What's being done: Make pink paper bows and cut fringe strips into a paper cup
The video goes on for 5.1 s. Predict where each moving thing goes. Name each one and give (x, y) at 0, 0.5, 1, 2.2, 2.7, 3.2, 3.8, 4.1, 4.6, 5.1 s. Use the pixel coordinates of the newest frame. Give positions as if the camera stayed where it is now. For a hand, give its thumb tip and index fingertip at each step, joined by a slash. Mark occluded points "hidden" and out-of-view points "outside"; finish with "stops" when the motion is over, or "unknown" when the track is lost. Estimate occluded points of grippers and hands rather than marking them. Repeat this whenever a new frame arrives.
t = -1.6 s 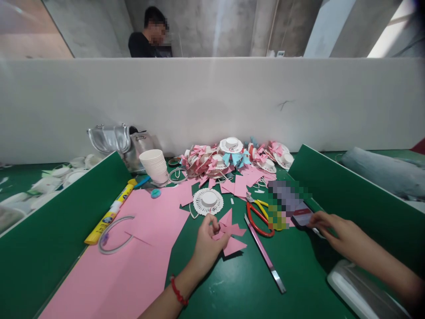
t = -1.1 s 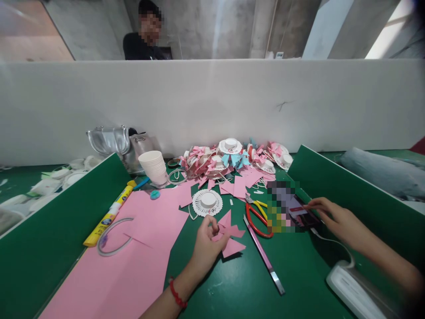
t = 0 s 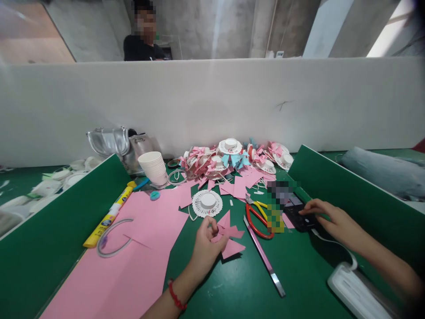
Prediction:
folded pink paper bow: (228, 236) (228, 235) (228, 236) (222, 241) (226, 244) (232, 239) (217, 247) (224, 238) (223, 243) (224, 246)
left hand: (229, 234)/(215, 233) (229, 234)/(215, 233) (231, 235)/(216, 233) (222, 239)/(206, 234) (225, 240)/(209, 235) (224, 244)/(213, 224) (217, 243)/(210, 221) (217, 247)/(208, 229) (218, 245)/(220, 247) (219, 247)/(219, 245)
right hand: (315, 219)/(304, 212) (309, 212)/(300, 205) (302, 209)/(298, 206) (234, 237)/(235, 235) (227, 238)/(232, 246) (234, 231)/(240, 231) (220, 252)/(221, 250) (224, 240)/(224, 241) (220, 249)/(219, 247) (222, 247)/(222, 249)

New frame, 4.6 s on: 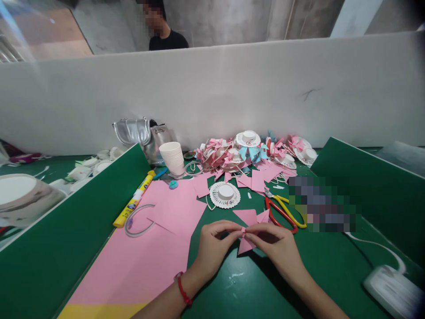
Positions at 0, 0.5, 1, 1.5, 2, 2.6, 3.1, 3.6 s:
left hand: (244, 231)/(245, 233) (245, 233)/(245, 231) (244, 231)/(238, 231) (239, 226)/(219, 222) (238, 227)/(222, 227) (243, 233)/(226, 228) (243, 230)/(227, 224) (241, 238)/(229, 229)
right hand: (245, 235)/(244, 233) (247, 233)/(247, 235) (245, 232)/(247, 237) (246, 231)/(257, 223) (246, 229)/(256, 219) (246, 233)/(256, 222) (248, 233)/(261, 221) (250, 236)/(260, 219)

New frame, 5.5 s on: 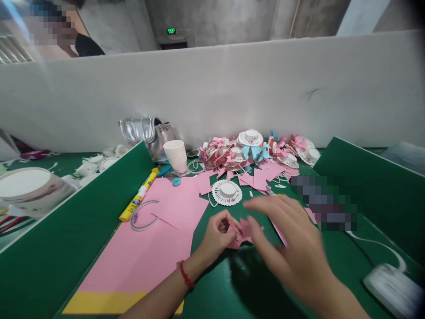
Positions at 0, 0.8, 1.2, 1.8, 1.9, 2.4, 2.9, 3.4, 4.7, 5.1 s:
folded pink paper bow: (241, 230) (243, 220) (248, 225) (241, 220) (243, 222) (243, 222) (245, 223) (247, 220) stops
left hand: (239, 233)/(234, 231) (241, 221)/(233, 215) (243, 225)/(232, 210) (245, 223)/(237, 214) (243, 223)/(239, 214) (240, 227)/(240, 219) (245, 227)/(247, 225) (245, 222)/(245, 222) (247, 216)/(242, 216) (245, 215)/(241, 216)
right hand: (246, 223)/(240, 207) (250, 218)/(256, 216) (249, 223)/(252, 224) (250, 220)/(251, 212) (247, 226)/(245, 221) (246, 226)/(243, 223) (246, 227)/(244, 226) (247, 221)/(248, 224) (254, 219)/(254, 221) (252, 220)/(253, 221)

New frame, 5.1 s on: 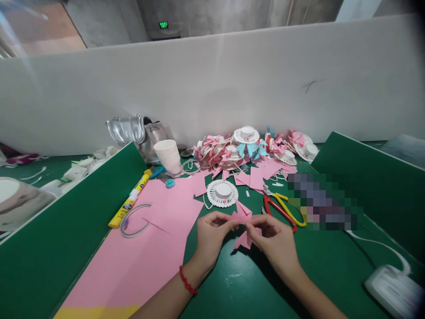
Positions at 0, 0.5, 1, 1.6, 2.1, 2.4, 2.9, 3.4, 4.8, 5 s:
folded pink paper bow: (243, 226) (242, 232) (241, 235) (246, 230) (244, 230) (244, 229) (244, 231) (246, 227) (236, 224) (236, 225)
left hand: (239, 221)/(234, 222) (243, 227)/(228, 217) (242, 232)/(232, 226) (234, 223)/(221, 217) (242, 225)/(238, 233) (234, 216)/(232, 228) (245, 237)/(238, 223) (239, 229)/(238, 212) (238, 224)/(239, 224) (241, 228)/(243, 228)
right hand: (246, 226)/(247, 227) (243, 225)/(259, 226) (241, 232)/(254, 228) (248, 225)/(263, 224) (244, 227)/(261, 227) (246, 224)/(262, 225) (245, 226)/(260, 208) (255, 217)/(260, 208) (246, 229)/(243, 226) (245, 229)/(244, 228)

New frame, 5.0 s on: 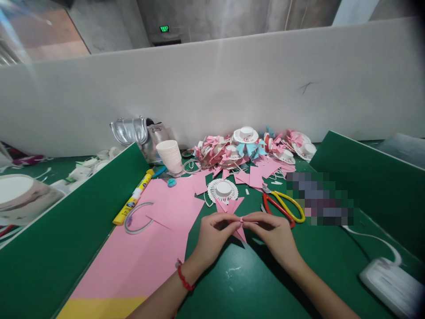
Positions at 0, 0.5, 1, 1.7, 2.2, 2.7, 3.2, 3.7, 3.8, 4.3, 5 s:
left hand: (240, 222)/(242, 222) (240, 222)/(242, 222) (239, 221)/(235, 212) (239, 223)/(239, 215) (238, 222)/(239, 218) (236, 221)/(224, 215) (234, 217)/(215, 215) (237, 222)/(220, 214) (237, 220)/(219, 213) (237, 221)/(221, 210) (232, 215)/(212, 214)
right hand: (244, 223)/(242, 221) (242, 221)/(244, 224) (244, 220)/(247, 224) (244, 222)/(246, 225) (244, 222)/(244, 225) (241, 222)/(244, 225) (242, 224)/(244, 228) (240, 222)/(248, 223) (240, 223)/(242, 224) (243, 230)/(242, 232) (247, 223)/(247, 226)

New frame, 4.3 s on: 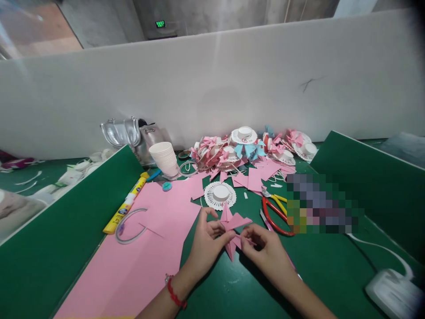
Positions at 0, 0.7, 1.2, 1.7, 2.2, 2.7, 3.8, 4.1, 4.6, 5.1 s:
folded pink paper bow: (232, 231) (228, 228) (235, 232) (219, 224) (232, 231) (234, 237) (250, 229) (236, 234) (233, 230) (234, 230)
left hand: (234, 233)/(217, 221) (229, 227)/(208, 225) (235, 235)/(220, 230) (218, 224)/(203, 223) (234, 233)/(219, 227) (234, 239)/(215, 233) (228, 226)/(227, 237) (238, 234)/(236, 242) (232, 227)/(230, 245) (235, 230)/(236, 236)
right hand: (241, 242)/(240, 244) (246, 235)/(245, 238) (241, 241)/(242, 246) (249, 235)/(250, 240) (239, 237)/(244, 249) (236, 239)/(234, 237) (253, 232)/(245, 234) (245, 243)/(231, 256) (237, 245)/(231, 249) (239, 239)/(238, 250)

